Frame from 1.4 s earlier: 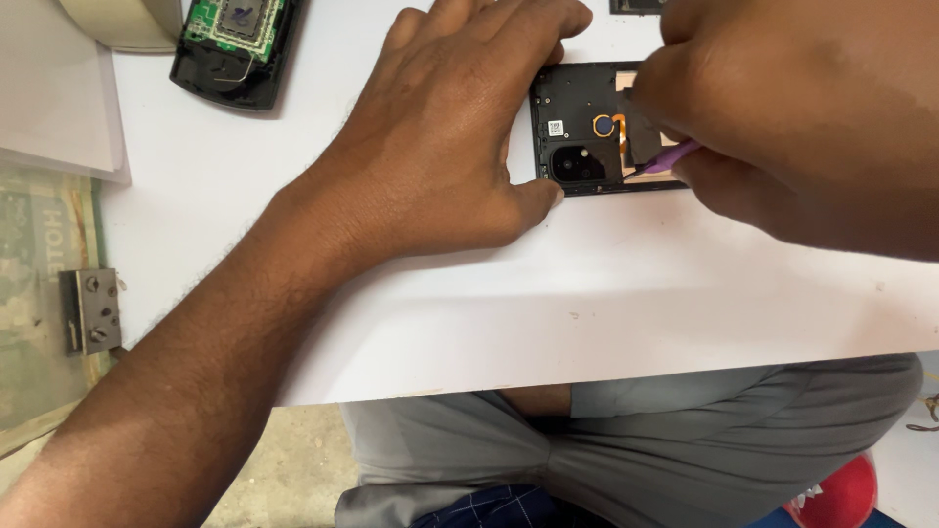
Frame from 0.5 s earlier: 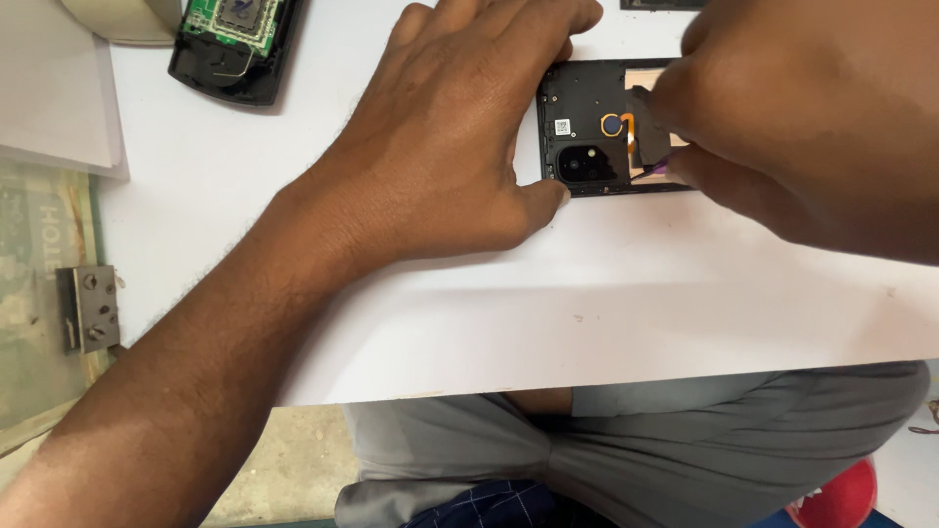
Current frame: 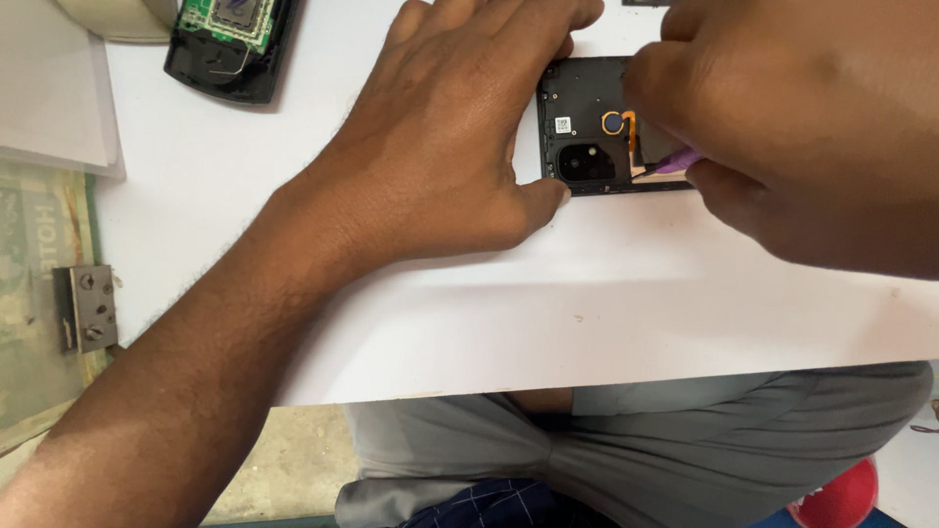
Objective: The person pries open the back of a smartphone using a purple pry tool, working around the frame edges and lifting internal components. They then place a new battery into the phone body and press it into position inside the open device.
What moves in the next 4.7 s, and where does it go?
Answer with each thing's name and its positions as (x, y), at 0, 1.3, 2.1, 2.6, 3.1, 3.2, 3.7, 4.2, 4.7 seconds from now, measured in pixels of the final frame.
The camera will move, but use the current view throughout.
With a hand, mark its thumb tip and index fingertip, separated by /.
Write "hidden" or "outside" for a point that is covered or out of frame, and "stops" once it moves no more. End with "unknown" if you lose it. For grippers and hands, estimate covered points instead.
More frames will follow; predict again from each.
black smartphone with open back: (628, 128) (619, 127) (626, 123) (625, 123) (627, 121) (628, 121) (628, 120) (644, 120) (677, 128)
purple screwdriver-like pry tool: (678, 160) (669, 166) (689, 154) (653, 167) (689, 156) (686, 156) (655, 165) (667, 151) (726, 101)
left hand: (531, 180)/(591, 12) (538, 178)/(595, 10) (546, 171)/(596, 5) (544, 166)/(597, 14) (542, 164)/(596, 23) (534, 168)/(584, 38) (542, 164)/(600, 21) (536, 181)/(575, 10) (544, 212)/(584, 23)
right hand: (721, 158)/(692, 117) (698, 168)/(681, 124) (720, 160)/(692, 115) (725, 148)/(698, 143) (717, 159)/(701, 116) (712, 157)/(702, 123) (715, 149)/(697, 142) (701, 174)/(747, 147) (741, 67)/(751, 81)

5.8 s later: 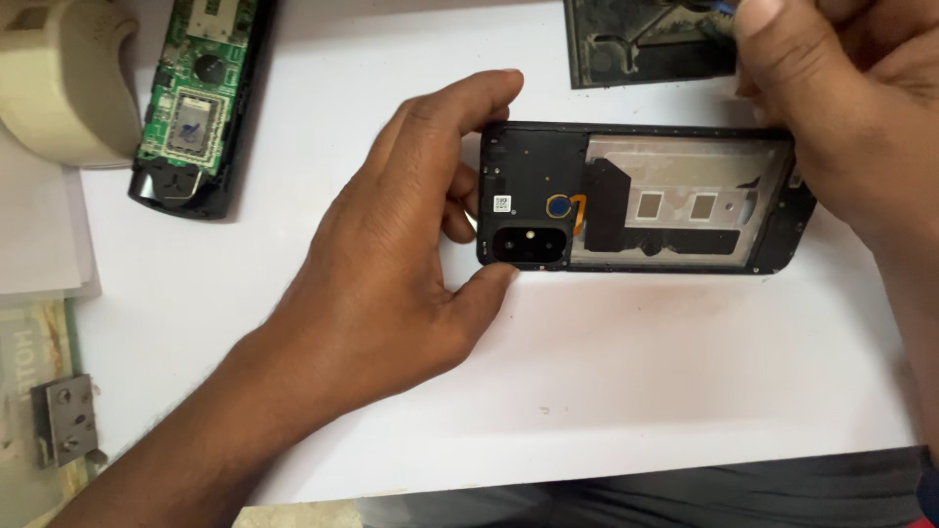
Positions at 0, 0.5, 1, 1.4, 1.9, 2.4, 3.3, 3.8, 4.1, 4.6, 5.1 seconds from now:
black smartphone with open back: (646, 198) (636, 187) (626, 194) (627, 193) (619, 222) (618, 222) (631, 188) (625, 221) (625, 251) (609, 235) (609, 236)
purple screwdriver-like pry tool: (728, 7) (727, 79) (722, 87) (719, 97) (702, 125) (693, 126) (709, 91) outside outside (805, 14) outside
left hand: (503, 272)/(514, 79) (504, 255)/(510, 111) (559, 226)/(545, 162) (555, 221)/(543, 166) (494, 157)/(536, 121) (528, 196)/(547, 158) (524, 188)/(529, 138) (529, 263)/(523, 108) (541, 322)/(533, 156) (502, 313)/(482, 160) (511, 322)/(485, 154)
right hand: (756, 9)/(748, 62) (680, 112)/(700, 79) (679, 118)/(695, 89) (689, 129)/(697, 101) (671, 157)/(672, 130) (657, 157)/(664, 132) (671, 124)/(677, 100) outside/(818, 30) outside/(866, 16) (721, 49)/(746, 25) outside

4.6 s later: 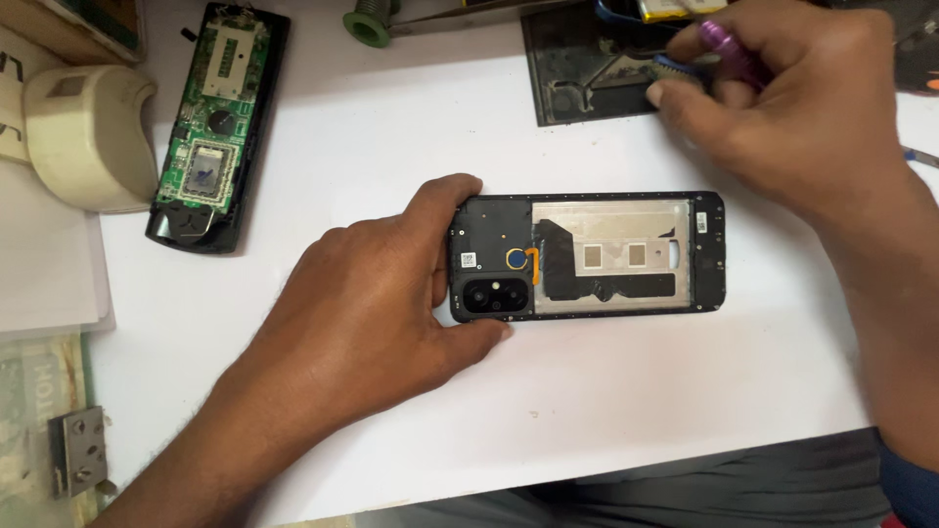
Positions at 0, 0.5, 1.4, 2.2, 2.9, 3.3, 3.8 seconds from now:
black smartphone with open back: (587, 255) (586, 257) (590, 257) (582, 207) (572, 206) stops
purple screwdriver-like pry tool: (738, 56) (832, 12) (740, 50) (704, 172) (669, 191) (669, 206) (652, 217)
left hand: (492, 334)/(465, 193) (501, 342)/(468, 188) (497, 323)/(490, 167) (510, 291)/(487, 138) (514, 293)/(488, 137) (514, 291)/(488, 140) (507, 285)/(493, 141)
right hand: (671, 88)/(690, 67) (753, 21)/(752, 35) (713, 81)/(732, 41) (619, 201)/(631, 189) (592, 230)/(620, 219) (568, 253)/(605, 225) (567, 281)/(583, 245)

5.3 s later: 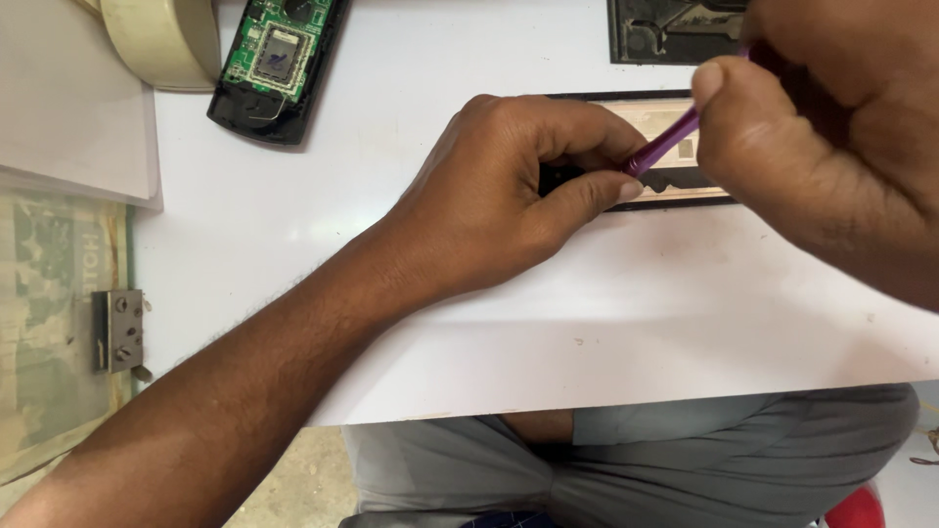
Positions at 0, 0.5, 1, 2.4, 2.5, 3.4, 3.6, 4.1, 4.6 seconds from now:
black smartphone with open back: (657, 132) (650, 184) (617, 150) stops
purple screwdriver-like pry tool: (678, 132) (639, 173) (705, 115) (660, 170) (663, 171) (657, 180) (656, 177) (686, 171) (691, 161)
left hand: (628, 194)/(638, 168) (581, 192)/(651, 145) (542, 151)/(578, 130) (509, 125)/(546, 105) (513, 124)/(547, 105) (529, 130)/(553, 102) (531, 127)/(559, 97) (527, 132)/(553, 107) (529, 132)/(555, 108)
right hand: (698, 107)/(715, 121) (683, 169)/(716, 141) (651, 156)/(674, 79) (696, 177)/(703, 135) (691, 180)/(685, 147) (711, 199)/(685, 146) (684, 174)/(688, 90) (698, 190)/(675, 117) (708, 162)/(672, 103)

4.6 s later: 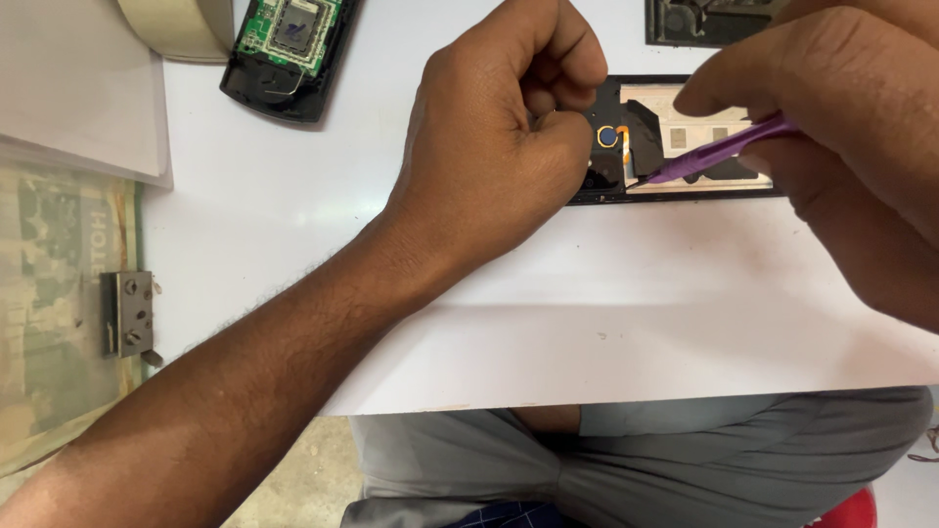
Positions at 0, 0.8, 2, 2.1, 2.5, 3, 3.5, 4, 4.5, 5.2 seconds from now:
black smartphone with open back: (650, 138) (637, 124) (671, 141) (672, 140) (676, 139) (676, 142) (666, 146) stops
purple screwdriver-like pry tool: (719, 151) (777, 302) (748, 141) (748, 114) (790, 71) (761, 49) (694, 89) (693, 87) (695, 87) (685, 95)
left hand: (549, 116)/(579, 92) (576, 130)/(582, 104) (564, 140)/(575, 40) (567, 134)/(572, 46) (572, 131)/(584, 25) (517, 108)/(551, 21) (545, 130)/(555, 35) (553, 124)/(560, 27) (554, 128)/(560, 28) (576, 125)/(579, 21)
right hand: (736, 152)/(704, 89) (672, 196)/(659, 163) (671, 32)/(693, 61) (656, 9)/(682, 42) outside/(702, 26) outside/(749, 64) (800, 9)/(732, 84) (793, 17)/(728, 88) (785, 26)/(729, 90) (737, 31)/(699, 85)

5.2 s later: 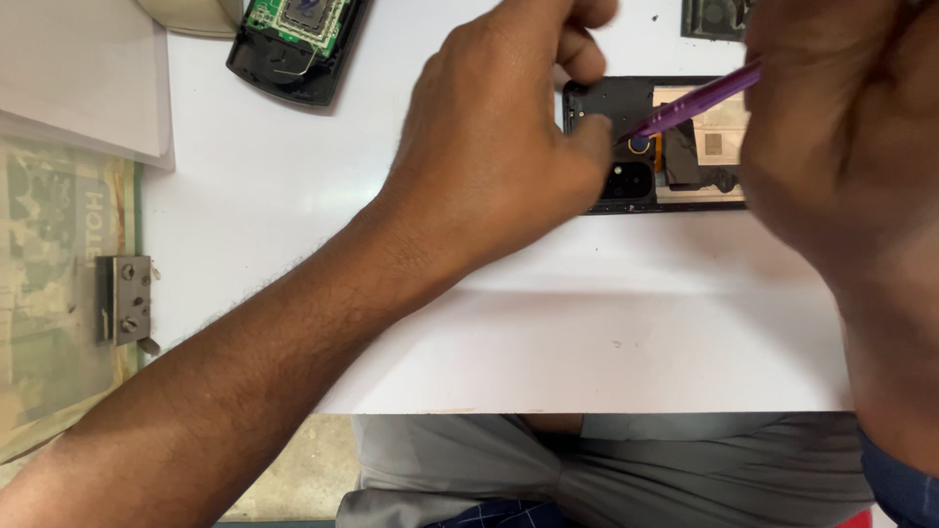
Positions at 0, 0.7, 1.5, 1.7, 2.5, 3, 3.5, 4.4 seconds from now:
black smartphone with open back: (693, 147) (697, 156) (700, 156) (695, 157) (674, 167) (677, 166) (668, 167) (677, 163)
purple screwdriver-like pry tool: (716, 92) (698, 77) (700, 76) (695, 73) (690, 70) (678, 79) (683, 69) (658, 102)
left hand: (597, 119)/(607, 9) (686, 118)/(683, 102) (686, 121)/(679, 104) (679, 130)/(646, 116) (659, 130)/(658, 71) (675, 127)/(629, 116) (647, 132)/(612, 120) (644, 123)/(632, 114)
right hand: (779, 26)/(731, 83) (745, 55)/(717, 111) (759, 71)/(732, 121) (755, 56)/(717, 101) (768, 60)/(675, 76) (759, 61)/(681, 85) (725, 73)/(676, 90) (690, 78)/(679, 86)

